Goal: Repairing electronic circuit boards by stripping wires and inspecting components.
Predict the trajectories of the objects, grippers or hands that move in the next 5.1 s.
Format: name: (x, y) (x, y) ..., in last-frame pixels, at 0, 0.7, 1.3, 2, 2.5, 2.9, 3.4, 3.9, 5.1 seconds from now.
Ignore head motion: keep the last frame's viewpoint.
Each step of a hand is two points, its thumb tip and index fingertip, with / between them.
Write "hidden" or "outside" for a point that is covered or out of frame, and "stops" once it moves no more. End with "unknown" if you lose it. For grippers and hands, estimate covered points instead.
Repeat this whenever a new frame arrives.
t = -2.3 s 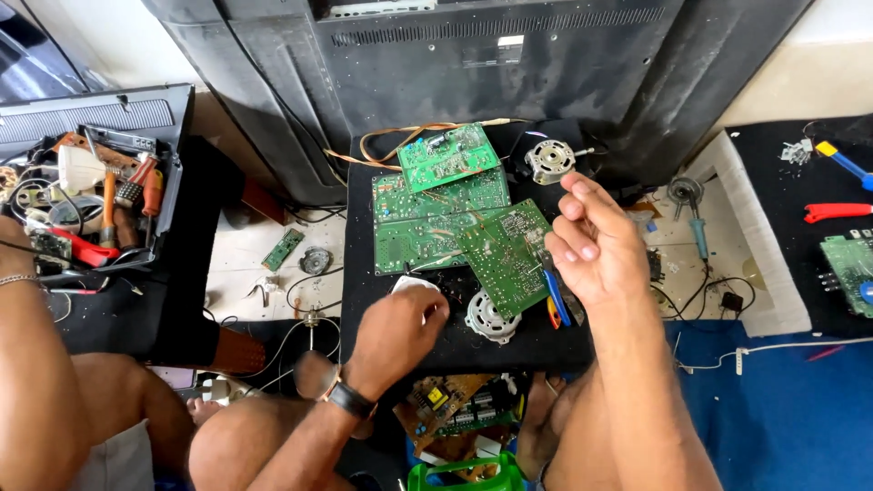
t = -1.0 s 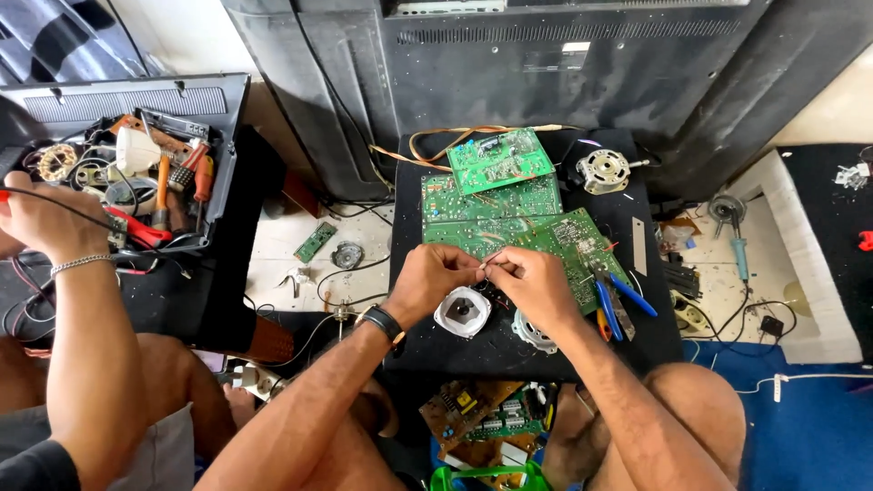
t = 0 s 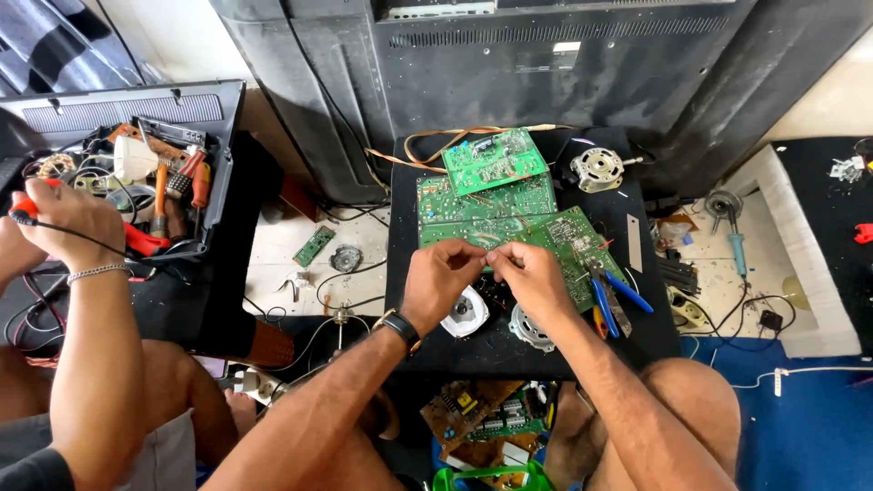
thin lead wire: (487, 256) (489, 264) (487, 262) (486, 262) (484, 265) (486, 261) (496, 265) (505, 265) (485, 273)
left hand: (485, 262)/(487, 252) (485, 268)/(490, 260) (484, 266)/(489, 257) (485, 265)/(487, 263) (483, 258)/(485, 266) (483, 259)/(483, 261) (484, 262)/(485, 266) (500, 280)/(490, 286) (478, 273)/(484, 273)
right hand: (487, 256)/(485, 267) (493, 267)/(491, 268) (489, 269)/(488, 263) (484, 267)/(486, 262) (485, 268)/(486, 263) (490, 270)/(492, 265) (502, 268)/(503, 270) (512, 258)/(507, 253) (495, 274)/(489, 271)

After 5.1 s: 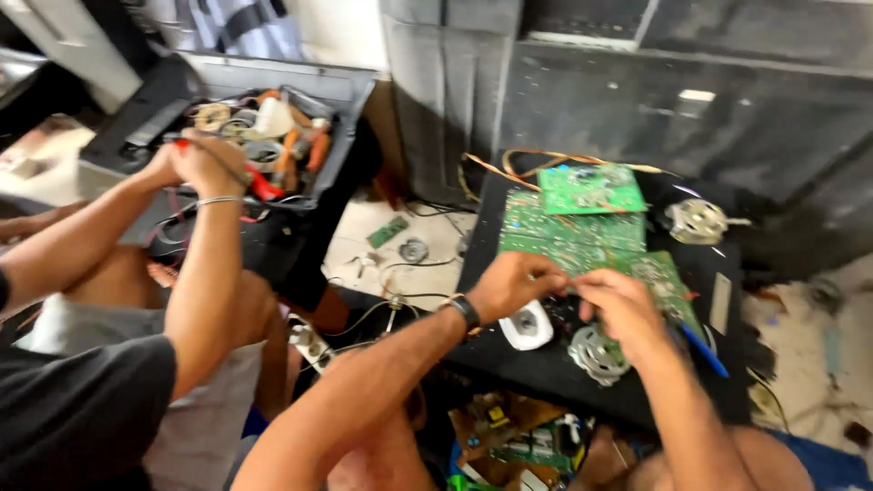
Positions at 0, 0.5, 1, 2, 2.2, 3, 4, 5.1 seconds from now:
thin lead wire: (570, 284) (564, 281) (560, 291) (555, 280) (553, 286) (579, 289) stops
left hand: (564, 281)/(569, 283) (561, 276)/(563, 281) (566, 278)/(564, 278) (556, 268)/(558, 271) (555, 272)/(556, 274) (575, 307)/(578, 300) (576, 308)/(579, 306) (582, 322)/(577, 323)
right hand: (581, 286)/(573, 284) (573, 294)/(565, 292) (596, 272)/(590, 267) (559, 296)/(560, 300) (553, 298)/(555, 303) (584, 282)/(581, 281) (598, 278)/(588, 272) (591, 285)/(584, 282)

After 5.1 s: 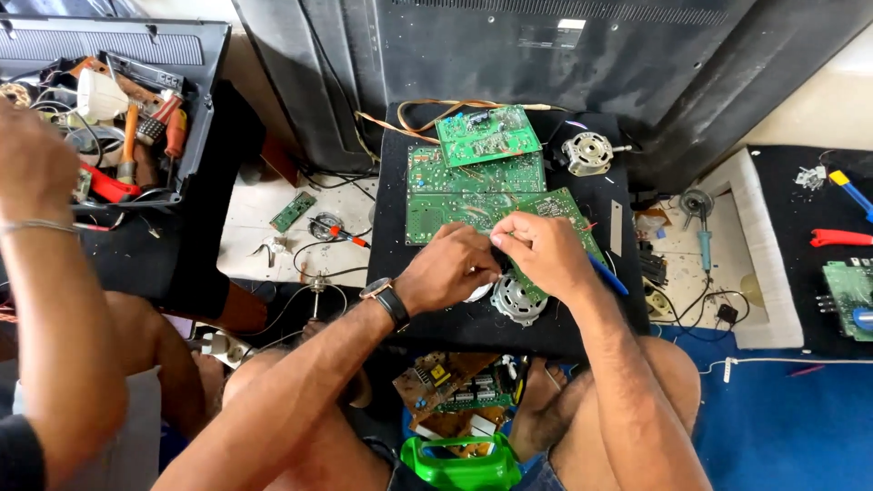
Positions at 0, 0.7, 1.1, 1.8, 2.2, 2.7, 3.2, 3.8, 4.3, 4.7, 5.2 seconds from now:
white square motor stator: (479, 291) (479, 291) (479, 291) (460, 283) (448, 278) (447, 268) (459, 266) (449, 277) (446, 282) (434, 278) (436, 278)
thin lead wire: (492, 245) (474, 240) (478, 244) (498, 255) (491, 242) (469, 243) (486, 241) (482, 249) (501, 258) (494, 244) (476, 236)
left hand: (497, 278)/(493, 279) (475, 224)/(478, 227) (476, 233)/(478, 236) (500, 273)/(501, 275) (484, 243)/(489, 241) (470, 225)/(474, 225) (485, 244)/(486, 240) (483, 241)/(483, 243) (497, 272)/(498, 271) (492, 248)/(496, 241) (477, 227)/(479, 224)
right hand: (499, 240)/(492, 238) (482, 249)/(471, 248) (488, 255)/(477, 261) (502, 250)/(495, 249) (484, 245)/(477, 242) (478, 257)/(470, 264) (501, 250)/(489, 246) (490, 262)/(485, 264) (508, 246)/(507, 251) (501, 240)/(494, 243) (491, 253)/(475, 255)

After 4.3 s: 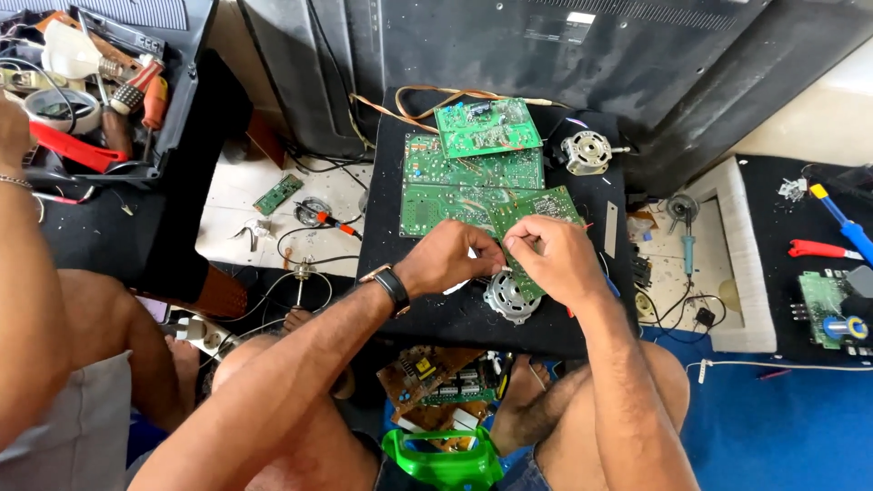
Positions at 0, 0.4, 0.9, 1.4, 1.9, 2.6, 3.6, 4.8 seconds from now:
white square motor stator: (461, 278) (460, 271) (459, 271) (458, 271) (463, 287) hidden (461, 264) (459, 259)
thin lead wire: (503, 252) (498, 238) (479, 229) (482, 233) (502, 254) (483, 223) (482, 226) (475, 233)
left hand: (498, 267)/(499, 266) (496, 242)/(500, 236) (480, 220)/(482, 217) (483, 222)/(483, 220) (495, 262)/(494, 267) (483, 219)/(484, 223) (483, 226)/(479, 227) (473, 221)/(481, 224)
right hand: (511, 240)/(510, 246) (504, 235)/(497, 237) (494, 247)/(477, 249) (493, 250)/(482, 250) (509, 246)/(510, 252) (488, 238)/(474, 238) (481, 235)/(478, 230) (476, 237)/(477, 236)

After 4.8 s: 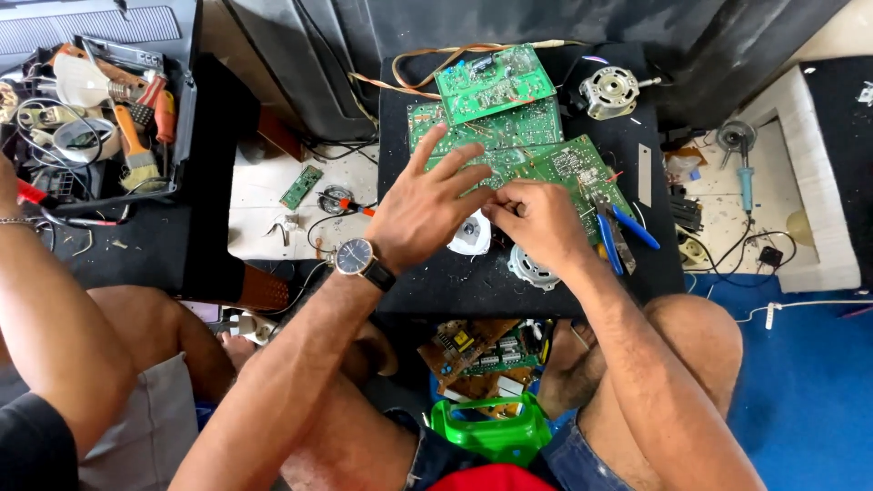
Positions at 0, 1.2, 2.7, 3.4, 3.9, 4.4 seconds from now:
left hand: (480, 191)/(488, 193) (477, 205)/(470, 212) (475, 219)/(463, 230) (464, 213)/(457, 221) (467, 217)/(461, 227) (478, 214)/(466, 227)
right hand: (489, 206)/(490, 206) (487, 223)/(483, 225) (481, 208)/(459, 198) (509, 207)/(497, 202) (488, 237)/(485, 251) (500, 226)/(506, 243)

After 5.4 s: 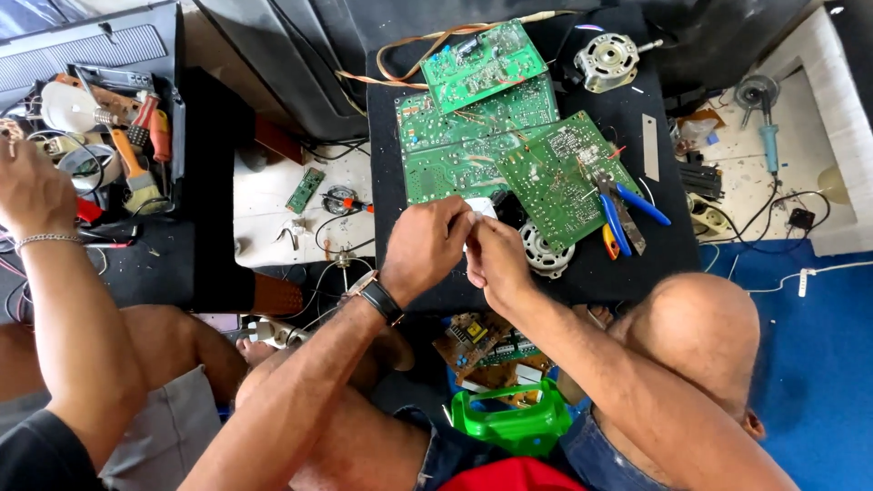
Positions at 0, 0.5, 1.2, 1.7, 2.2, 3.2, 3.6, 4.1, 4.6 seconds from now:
white square motor stator: (479, 213) (465, 218) (462, 221) (479, 238) (478, 229) (479, 236) (478, 236) (487, 230) (491, 243)
left hand: (468, 215)/(465, 227) (450, 193)/(456, 207) (443, 211)/(451, 210) (459, 230)/(455, 246) (460, 230)/(456, 245) (479, 232)/(474, 233) (477, 232)/(459, 245) (481, 234)/(466, 246) (493, 246)/(482, 233)
right hand: (466, 224)/(465, 244) (447, 284)/(452, 238) (466, 262)/(445, 249) (470, 204)/(456, 191) (498, 177)/(497, 157) (565, 205)/(550, 208) (496, 257)/(489, 246) (494, 253)/(483, 251) (497, 255)/(485, 257)

